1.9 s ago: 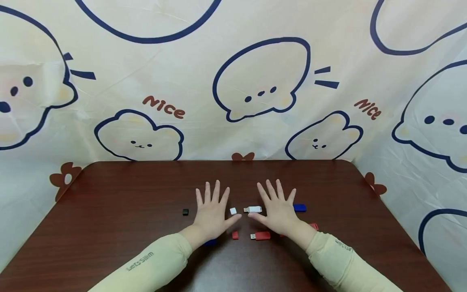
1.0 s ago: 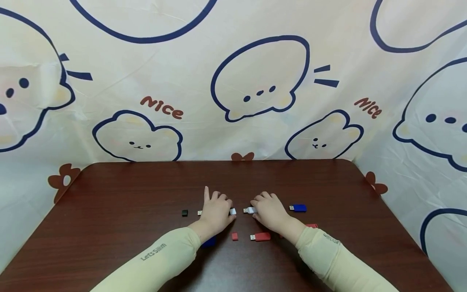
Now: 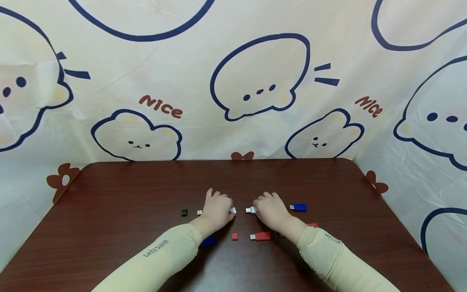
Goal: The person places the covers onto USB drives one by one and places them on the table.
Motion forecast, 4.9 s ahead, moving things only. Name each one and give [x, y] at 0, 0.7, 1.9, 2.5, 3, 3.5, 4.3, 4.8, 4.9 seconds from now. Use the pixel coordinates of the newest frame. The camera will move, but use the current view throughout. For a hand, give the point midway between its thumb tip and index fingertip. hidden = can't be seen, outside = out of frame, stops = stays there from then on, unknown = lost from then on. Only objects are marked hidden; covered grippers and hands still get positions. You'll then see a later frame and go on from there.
right hand: [251, 211] [253, 210] [247, 209] [246, 209] [245, 210] [244, 211] stops

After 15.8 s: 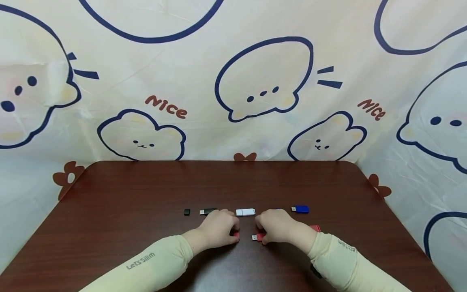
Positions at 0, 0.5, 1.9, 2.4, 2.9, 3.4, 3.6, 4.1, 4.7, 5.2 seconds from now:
red USB cap: [236, 235] [237, 234] [238, 227] [239, 228] [240, 228] stops
red USB drive: [260, 237] [260, 236] [257, 231] [255, 229] [254, 229] stops
right hand: [258, 237] [258, 237] [255, 232] [252, 231] [251, 230] [251, 230] stops

